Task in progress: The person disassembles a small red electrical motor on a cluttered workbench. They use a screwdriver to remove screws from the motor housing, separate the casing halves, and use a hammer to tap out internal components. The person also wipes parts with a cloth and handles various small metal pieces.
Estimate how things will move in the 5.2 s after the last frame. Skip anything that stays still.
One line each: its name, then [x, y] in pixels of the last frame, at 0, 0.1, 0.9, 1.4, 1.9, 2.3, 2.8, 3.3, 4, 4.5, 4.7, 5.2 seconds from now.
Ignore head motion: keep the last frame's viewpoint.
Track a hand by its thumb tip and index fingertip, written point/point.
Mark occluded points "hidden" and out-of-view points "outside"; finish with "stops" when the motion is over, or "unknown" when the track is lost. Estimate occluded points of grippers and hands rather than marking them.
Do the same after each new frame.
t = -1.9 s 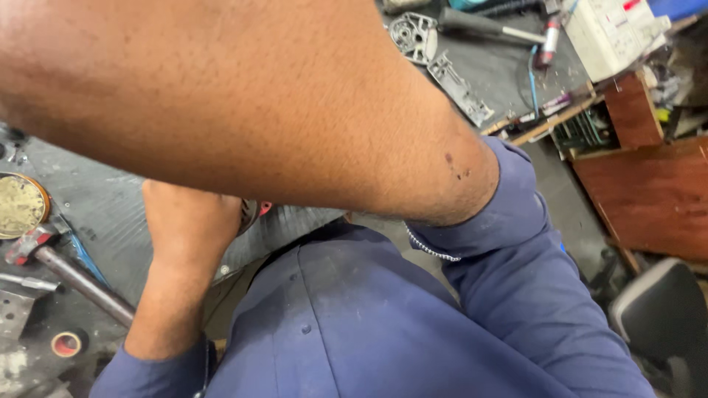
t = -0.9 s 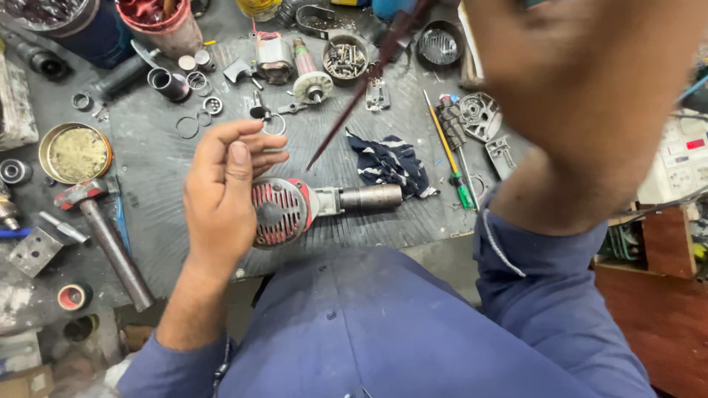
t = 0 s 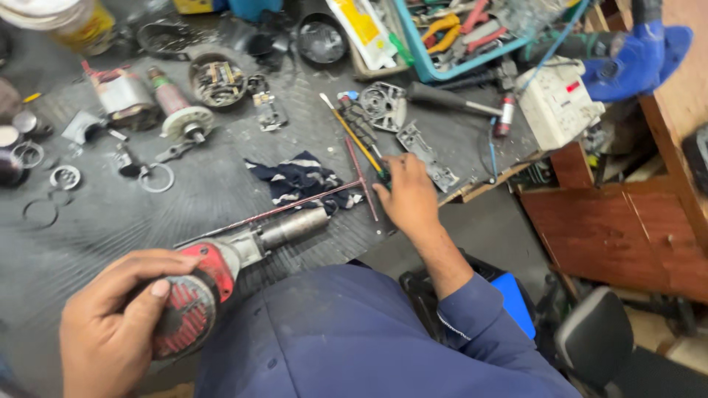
long screwdriver with cloth-wrapped red handle: [362, 127] [362, 127] [457, 67] [155, 143] [79, 251] [125, 282] [172, 247] outside [118, 290] [124, 272] [118, 277] [100, 295]
round dark metal vented cover: [179, 316] [186, 310] [190, 281] [204, 272] [200, 277] [198, 264] [200, 267] [205, 263] [202, 278] [183, 289] [203, 286] [203, 286]
red plastic motor housing: [205, 282] [208, 275] [213, 275] [224, 268] [225, 272] [227, 254] [231, 253] [233, 248] [230, 256] [211, 282] [196, 277] [196, 277]
silver gearbox with steel barrel: [265, 237] [264, 237] [258, 245] [272, 236] [269, 236] [277, 228] [280, 232] [282, 232] [283, 237] [274, 244] [271, 238] [271, 238]
left hand: [162, 284]/[180, 273] [167, 282]/[184, 269] [157, 248]/[149, 209] [175, 246]/[181, 231] [149, 252]/[165, 227] [129, 247]/[136, 197] [202, 335]/[153, 243] [188, 324]/[147, 273] [162, 346]/[140, 303] [138, 377]/[95, 328] outside/[13, 377] [131, 342]/[124, 325]
right hand: [375, 187]/[384, 162] [377, 167]/[386, 147] [448, 59]/outside [202, 33]/outside [180, 227]/[125, 82] [111, 152]/[66, 67] unknown

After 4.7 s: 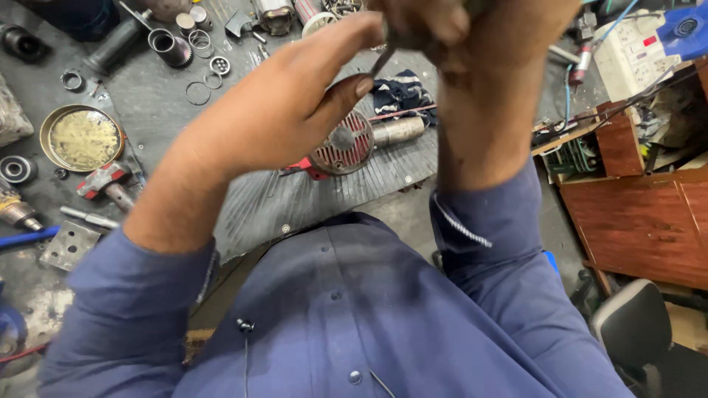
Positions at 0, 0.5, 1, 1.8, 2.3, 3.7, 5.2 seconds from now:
long screwdriver with cloth-wrapped red handle: [406, 14] [407, 13] [420, 0] outside [402, 28] [135, 112] [238, 158]
round dark metal vented cover: [342, 140] [342, 140] [342, 140] [342, 140] [342, 140] [342, 140] [382, 170]
left hand: [359, 90]/[369, 38] [388, 78]/[399, 51] [459, 52]/outside outside [403, 52]/[412, 25] [192, 109]/[200, 107] [354, 167]/[282, 105]

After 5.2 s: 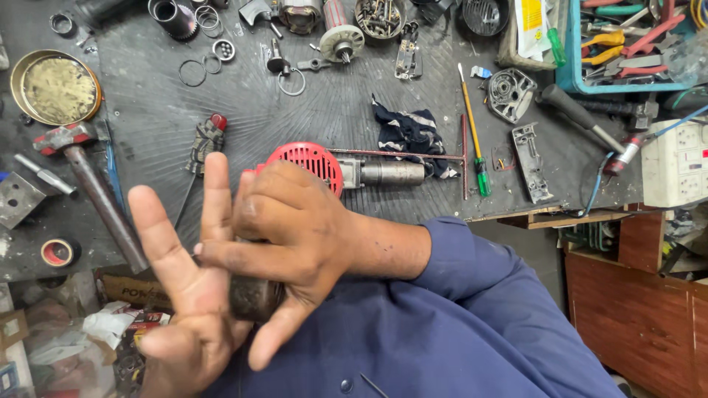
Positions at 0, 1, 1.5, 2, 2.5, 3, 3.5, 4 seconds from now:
round dark metal vented cover: [254, 294] [305, 294] [429, 131] [455, 109] [438, 116] stops
silver gearbox with steel barrel: [368, 172] [368, 172] [368, 172] [368, 172] [368, 172] [368, 172] [368, 172] [351, 205]
left hand: [148, 337]/[142, 187] [290, 259]/[304, 234] [276, 234]/[280, 211] [328, 226]/[274, 162] [332, 226]/[285, 151] [322, 236]/[270, 154] [268, 241]/[237, 167] [174, 212]/[156, 195]
right hand: [259, 363]/[216, 248] [311, 344]/[303, 313] [426, 165]/[430, 174] [439, 138]/[446, 126] [335, 254]/[341, 161] [392, 144]/[412, 117] [388, 154]/[396, 154] [351, 200]/[357, 190]

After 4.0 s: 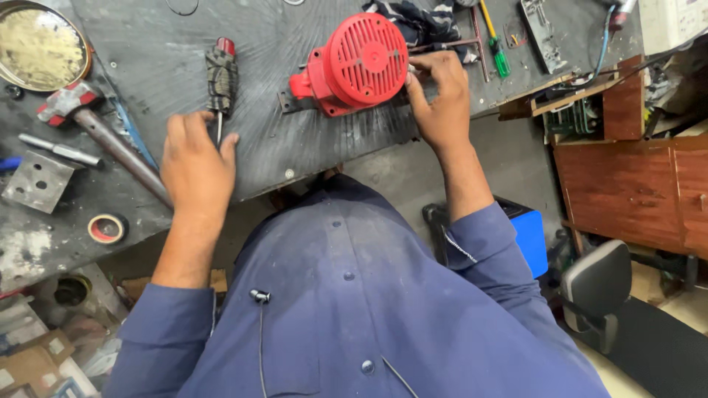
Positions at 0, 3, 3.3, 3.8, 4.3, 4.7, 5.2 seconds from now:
dark red T-handle wrench: [429, 46] [406, 45] outside outside hidden hidden hidden
long screwdriver with cloth-wrapped red handle: [221, 94] outside stops
red plastic motor housing: [356, 66] [356, 66] [363, 64] [457, 53] stops
silver gearbox with steel barrel: [407, 86] [455, 43] stops
right hand: [408, 79]/[413, 65] [475, 38]/[481, 30] outside outside outside outside outside

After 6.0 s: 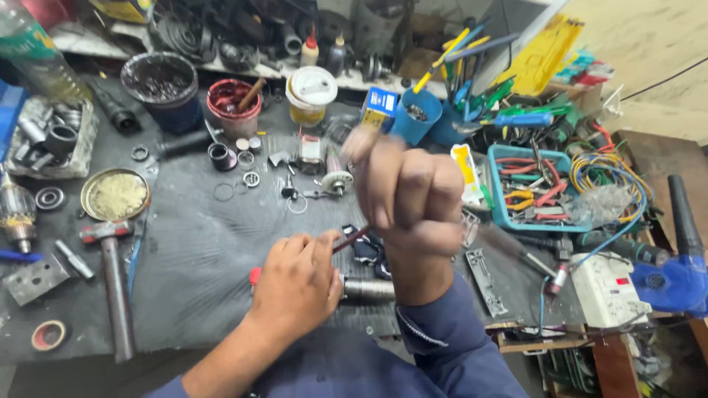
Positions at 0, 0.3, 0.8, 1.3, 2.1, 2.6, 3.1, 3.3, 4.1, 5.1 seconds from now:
dark red T-handle wrench: [356, 235] [354, 212] [351, 202] [356, 194] [343, 192] [339, 190] [351, 199] [345, 189] [308, 186] [187, 259]
red plastic motor housing: [258, 279] [253, 277] [303, 287] stops
silver gearbox with steel barrel: [360, 290] [360, 290] [360, 290] [360, 290] [360, 290] [360, 290] [360, 290] [360, 290] [360, 290] [334, 301]
left hand: [337, 273]/[330, 237] [341, 269]/[328, 230] [336, 246]/[351, 160] [331, 302]/[352, 240] [337, 243]/[344, 236] [336, 248]/[351, 238] [347, 256]/[363, 226] [340, 253]/[349, 239] [358, 258]/[340, 227] [198, 293]/[197, 288]
right hand: [373, 194]/[383, 177] [403, 108]/[370, 153] [409, 153]/[368, 174] [391, 181]/[366, 176] [352, 197]/[347, 167] [352, 206]/[339, 178] [338, 225]/[335, 179] [337, 228]/[333, 198] [359, 222]/[349, 206] [336, 275]/[331, 263]

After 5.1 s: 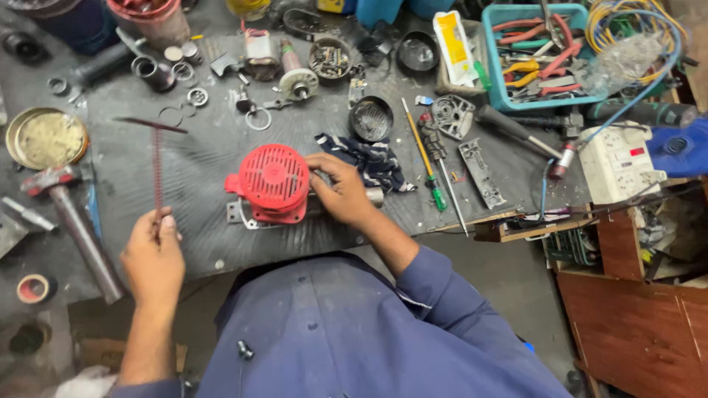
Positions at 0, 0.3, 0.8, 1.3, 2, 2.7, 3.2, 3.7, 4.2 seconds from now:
dark red T-handle wrench: [157, 188] [182, 207] stops
red plastic motor housing: [272, 182] [272, 182] [206, 219] [208, 204] [364, 168] [278, 142] [208, 121] [114, 193] [72, 183]
silver gearbox with steel barrel: [312, 206] [305, 208] [307, 207] [307, 207] [307, 207] [307, 207] [307, 207] [287, 200] [264, 203]
left hand: [169, 218]/[167, 213] [171, 229]/[164, 224] [241, 251]/[159, 183] [222, 250]/[166, 168] [367, 164]/[359, 125] unknown
right hand: [310, 178]/[302, 167] [312, 188]/[303, 176] [266, 206]/[245, 193] [285, 218]/[280, 198] [418, 190]/[400, 178] unknown

